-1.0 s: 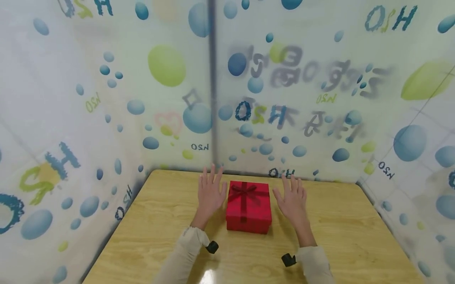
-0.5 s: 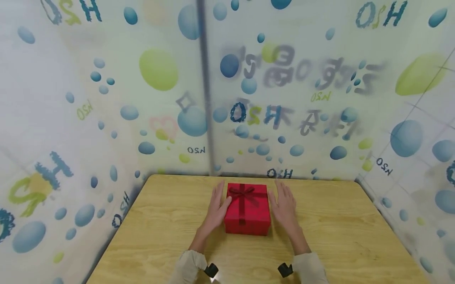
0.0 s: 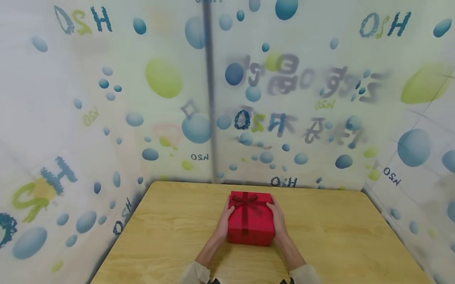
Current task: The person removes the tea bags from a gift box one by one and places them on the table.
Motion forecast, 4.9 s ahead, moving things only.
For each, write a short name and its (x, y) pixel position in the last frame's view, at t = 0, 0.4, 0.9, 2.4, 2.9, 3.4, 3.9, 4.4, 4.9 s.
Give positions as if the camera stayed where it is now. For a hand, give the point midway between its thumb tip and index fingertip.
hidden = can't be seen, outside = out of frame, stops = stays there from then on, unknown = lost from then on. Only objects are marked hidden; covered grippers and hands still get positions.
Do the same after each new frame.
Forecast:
red gift box lid with bow: (251, 213) (253, 214) (253, 212) (250, 204) (248, 204) (243, 201) (239, 201) (224, 199) (209, 199)
left hand: (227, 200) (229, 200) (229, 200) (225, 191) (222, 190) (217, 191) (213, 191) (200, 194) (185, 194)
right hand: (266, 198) (268, 199) (268, 199) (264, 191) (265, 193) (257, 194) (254, 198) (238, 198) (222, 200)

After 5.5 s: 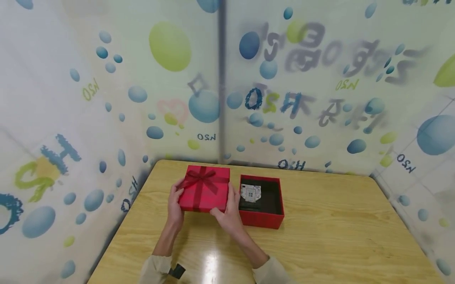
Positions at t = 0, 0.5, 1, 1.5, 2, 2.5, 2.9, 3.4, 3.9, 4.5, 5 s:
red gift box lid with bow: (205, 188) (202, 193) (203, 197) stops
left hand: (179, 184) (176, 188) (180, 191) (181, 193) (180, 195) (180, 195) (180, 194) (181, 186) (222, 178) (234, 185) (231, 184)
right hand: (217, 193) (214, 200) (216, 203) (213, 204) (212, 206) (208, 204) (204, 205) (237, 190) (268, 183) (265, 185) (249, 191)

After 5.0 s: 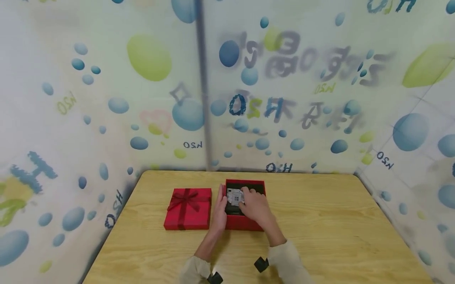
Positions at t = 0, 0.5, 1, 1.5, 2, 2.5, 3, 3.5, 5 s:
black and white tea bag packet: (235, 200) (235, 198) (235, 198) (234, 198) (234, 197) (234, 198) (237, 200) (249, 195) (278, 185)
right hand: (237, 196) (236, 205) (238, 199) (236, 199) (234, 193) (234, 192) (239, 193) (252, 189) (284, 182)

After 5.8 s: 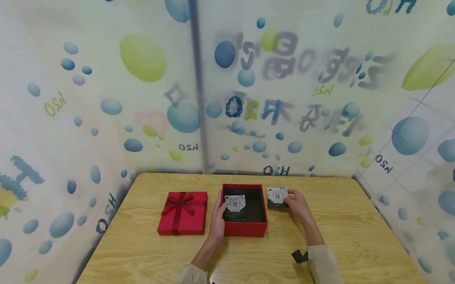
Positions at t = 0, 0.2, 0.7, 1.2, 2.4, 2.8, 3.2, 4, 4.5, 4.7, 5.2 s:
right hand: (281, 195) (282, 196) (286, 194) (286, 195) (286, 196) (286, 192) (277, 188) (256, 191) (245, 193) (240, 196) (234, 201)

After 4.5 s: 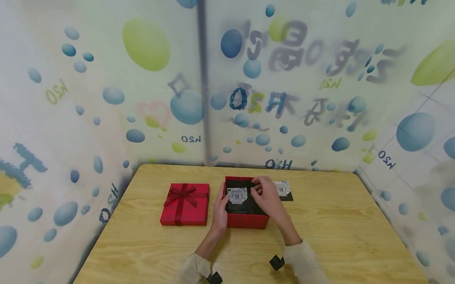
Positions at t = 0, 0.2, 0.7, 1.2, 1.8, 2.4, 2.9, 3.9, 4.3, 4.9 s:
black and white tea bag packet: (237, 199) (237, 199) (236, 199) (236, 198) (235, 197) (234, 196) (233, 192) (237, 186) (245, 179) (260, 181)
right hand: (247, 186) (243, 189) (237, 194) (236, 194) (238, 193) (235, 193) (233, 191) (240, 183) (249, 176) (265, 177)

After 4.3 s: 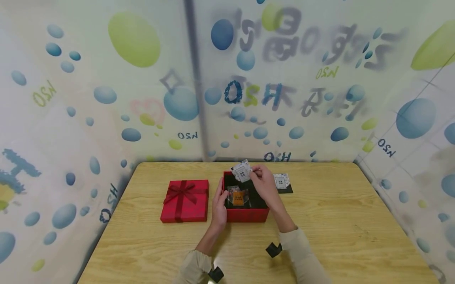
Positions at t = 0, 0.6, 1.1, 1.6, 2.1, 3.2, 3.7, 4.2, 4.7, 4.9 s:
black and white tea bag packet: (243, 174) (258, 176) (265, 172) (276, 170) (292, 173) (300, 183) stops
right hand: (247, 172) (263, 172) (270, 170) (281, 169) (297, 174) (308, 182) (309, 183) (308, 184) (305, 177) (292, 172)

